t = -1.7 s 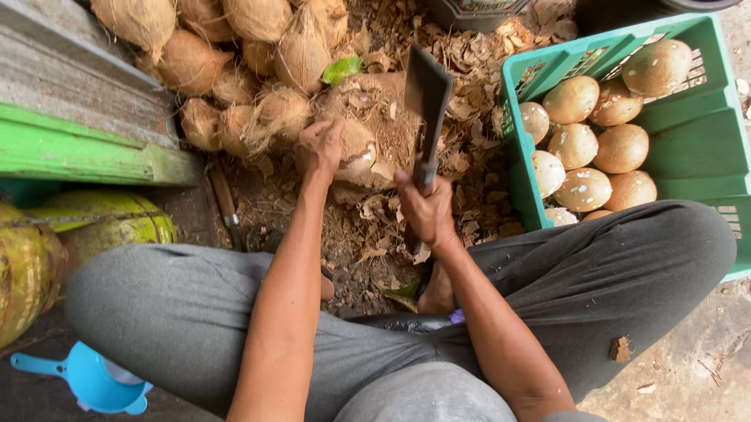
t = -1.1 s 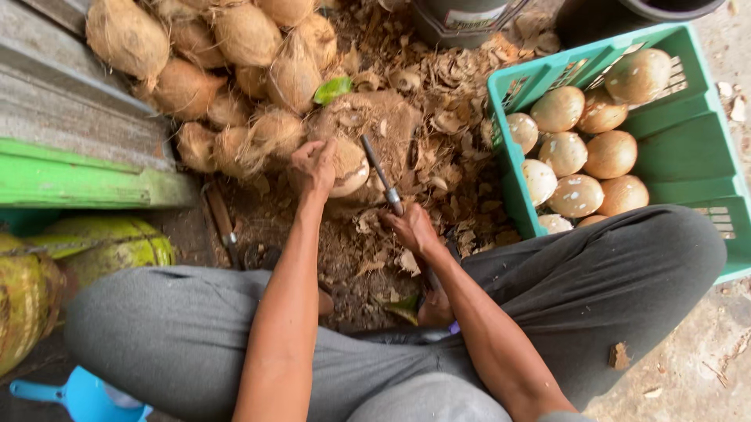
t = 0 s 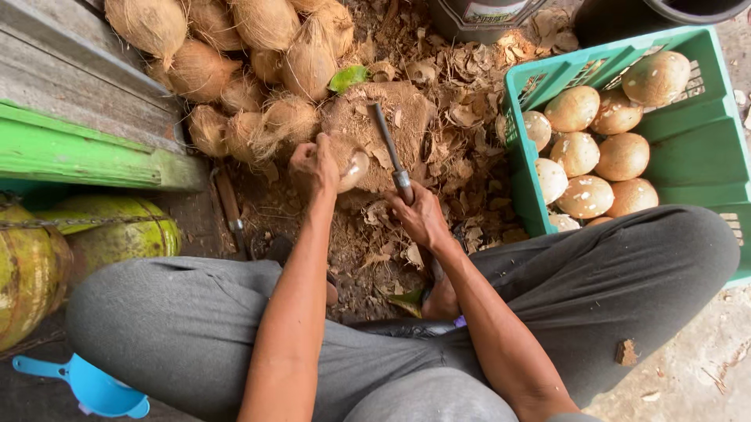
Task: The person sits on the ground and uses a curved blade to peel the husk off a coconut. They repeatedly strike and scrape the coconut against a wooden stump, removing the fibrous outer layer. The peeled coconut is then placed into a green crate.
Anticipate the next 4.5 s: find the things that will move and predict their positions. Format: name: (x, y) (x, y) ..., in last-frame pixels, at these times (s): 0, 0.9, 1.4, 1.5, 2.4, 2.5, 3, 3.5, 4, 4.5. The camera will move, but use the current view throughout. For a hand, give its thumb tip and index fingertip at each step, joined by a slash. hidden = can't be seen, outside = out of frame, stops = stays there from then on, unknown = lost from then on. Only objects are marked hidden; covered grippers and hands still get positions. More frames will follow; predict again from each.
cleaver with dark handle: (400, 176) (398, 180) (391, 189) (398, 181) (406, 170) (405, 192) (403, 181) (417, 161) (411, 177) (399, 184)
left hand: (319, 133)/(321, 153) (321, 130)/(322, 149) (323, 127)/(323, 157) (321, 127)/(322, 150) (324, 135)/(320, 158) (325, 138)/(324, 158) (336, 144)/(306, 147) (331, 128)/(330, 152) (327, 127)/(327, 149) (326, 125)/(330, 143)
right hand: (389, 193)/(395, 200) (386, 194)/(381, 204) (386, 195)/(387, 212) (393, 197)/(391, 207) (388, 195)/(401, 215) (387, 193)/(394, 210) (394, 204)/(404, 201) (401, 186)/(411, 203) (391, 187)/(398, 211) (392, 200)/(390, 208)

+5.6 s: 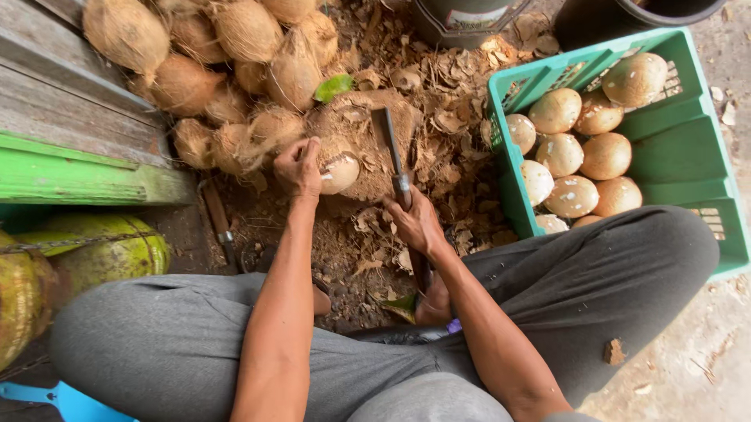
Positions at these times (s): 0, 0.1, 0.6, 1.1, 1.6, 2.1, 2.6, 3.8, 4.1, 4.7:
cleaver with dark handle: (400, 181) (395, 176) (403, 172) (388, 183) (397, 188) (387, 190) (399, 187) (394, 188) (388, 190) (388, 189)
left hand: (313, 138)/(315, 146) (326, 139)/(327, 143) (321, 119)/(325, 145) (322, 130)/(327, 143) (320, 140)/(327, 151) (331, 135)/(330, 145) (327, 130)/(329, 143) (339, 150)/(320, 156) (329, 151)/(319, 161) (318, 144)/(307, 152)
right hand: (388, 196)/(393, 199) (384, 197)/(394, 203) (388, 191)/(398, 208) (377, 197)/(383, 216) (386, 193)/(386, 208) (379, 205)/(388, 221) (388, 198)/(400, 214) (378, 194)/(384, 213) (382, 210)/(386, 226) (386, 211)/(388, 218)

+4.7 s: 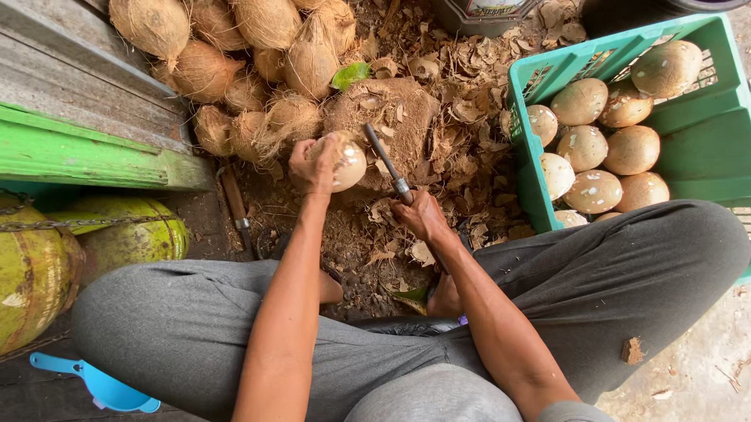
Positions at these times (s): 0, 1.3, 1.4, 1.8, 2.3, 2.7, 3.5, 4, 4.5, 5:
cleaver with dark handle: (400, 184) (413, 165) (415, 170) (397, 178) (391, 183) (396, 182) (384, 190) (410, 175) (398, 182) (389, 183)
left hand: (331, 137)/(320, 146) (335, 126)/(339, 143) (336, 130)/(340, 142) (334, 129)/(338, 140) (318, 129)/(324, 147) (326, 133)/(325, 144) (327, 143)/(331, 149) (330, 139)/(329, 144) (332, 137)/(336, 144) (325, 133)/(323, 141)
right hand: (398, 205)/(400, 213) (399, 193)/(398, 197) (398, 182)/(404, 203) (390, 204)/(401, 218) (386, 208)/(389, 218) (388, 200)/(388, 210) (383, 207)/(388, 225) (391, 185)/(401, 207) (386, 202)/(404, 214) (382, 202)/(395, 215)

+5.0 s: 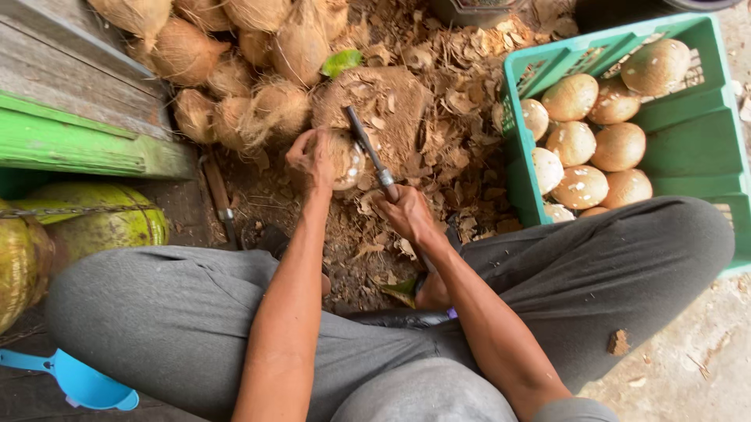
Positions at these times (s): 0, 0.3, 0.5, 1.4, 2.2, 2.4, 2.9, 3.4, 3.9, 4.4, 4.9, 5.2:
cleaver with dark handle: (384, 176) (400, 161) (396, 170) (389, 174) (398, 176) (390, 180) (386, 184) (384, 185) (393, 173) (391, 177) (396, 172) (385, 176)
left hand: (318, 122)/(316, 130) (328, 125)/(330, 131) (328, 123)/(328, 128) (321, 129)/(325, 135) (322, 124)/(328, 137) (320, 134)/(322, 136) (315, 129)/(315, 130) (298, 124)/(301, 144) (323, 130)/(312, 141) (317, 135)/(311, 141) (317, 137)/(304, 143) (304, 127)/(308, 147)
right hand: (376, 195)/(388, 209) (387, 182)/(395, 200) (389, 184)/(390, 197) (378, 190)/(396, 206) (384, 185)/(386, 200) (380, 202)/(389, 212) (376, 207)/(385, 214) (373, 207)/(381, 220) (379, 184)/(390, 204) (375, 191)/(383, 207) (378, 187)/(383, 202) (376, 199)/(379, 204)

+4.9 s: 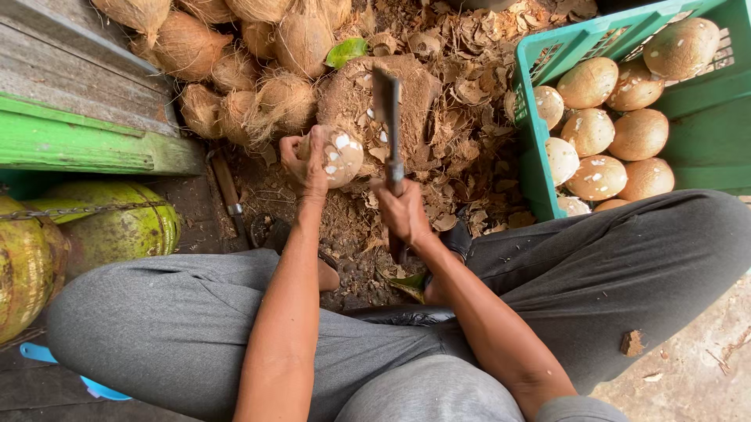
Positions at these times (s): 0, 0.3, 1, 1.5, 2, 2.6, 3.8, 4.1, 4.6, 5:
cleaver with dark handle: (394, 168) (384, 172) (400, 157) (399, 162) (389, 166) (391, 164) (385, 173) (397, 158) (392, 164) (369, 173)
left hand: (313, 134)/(302, 141) (300, 125)/(306, 145) (319, 123)/(325, 135) (324, 111)/(320, 121) (322, 115)/(326, 129) (322, 124)/(326, 131) (331, 119)/(308, 118) (311, 124)/(312, 135) (321, 127)/(311, 135) (300, 123)/(302, 139)
right hand: (377, 184)/(382, 198) (375, 195)/(378, 200) (389, 184)/(391, 193) (383, 174)/(394, 196) (374, 180)/(381, 196) (376, 181)/(385, 199) (375, 197)/(380, 205) (382, 179)/(395, 197) (378, 180)/(395, 200) (359, 199)/(381, 209)

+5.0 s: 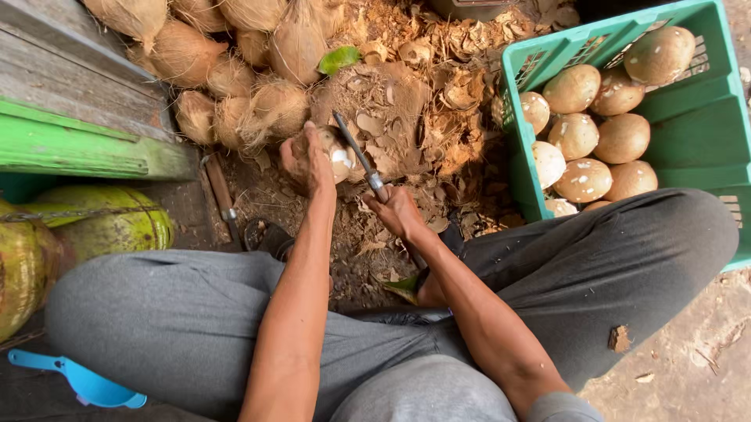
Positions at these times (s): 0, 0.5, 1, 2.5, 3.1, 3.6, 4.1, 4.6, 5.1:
partly shelled coconut: (325, 155) (337, 154) (338, 154) (347, 152) stops
cleaver with dark handle: (373, 177) (392, 171) (393, 176) (410, 166) (419, 150) (396, 175) (408, 169) (408, 163) (411, 158)
left hand: (306, 127)/(308, 142) (323, 130)/(321, 136) (328, 129)/(314, 133) (330, 122)/(327, 125) (330, 116)/(334, 123) (331, 117)/(337, 128) (340, 119)/(336, 126) (331, 116)/(329, 125) (329, 106)/(335, 114)
right hand: (363, 202)/(385, 212) (380, 185)/(388, 204) (378, 190)/(391, 208) (395, 184)/(413, 195) (395, 177)/(404, 195) (384, 183)/(393, 200) (393, 195)/(398, 204) (390, 183)/(405, 201) (385, 180)/(393, 199)

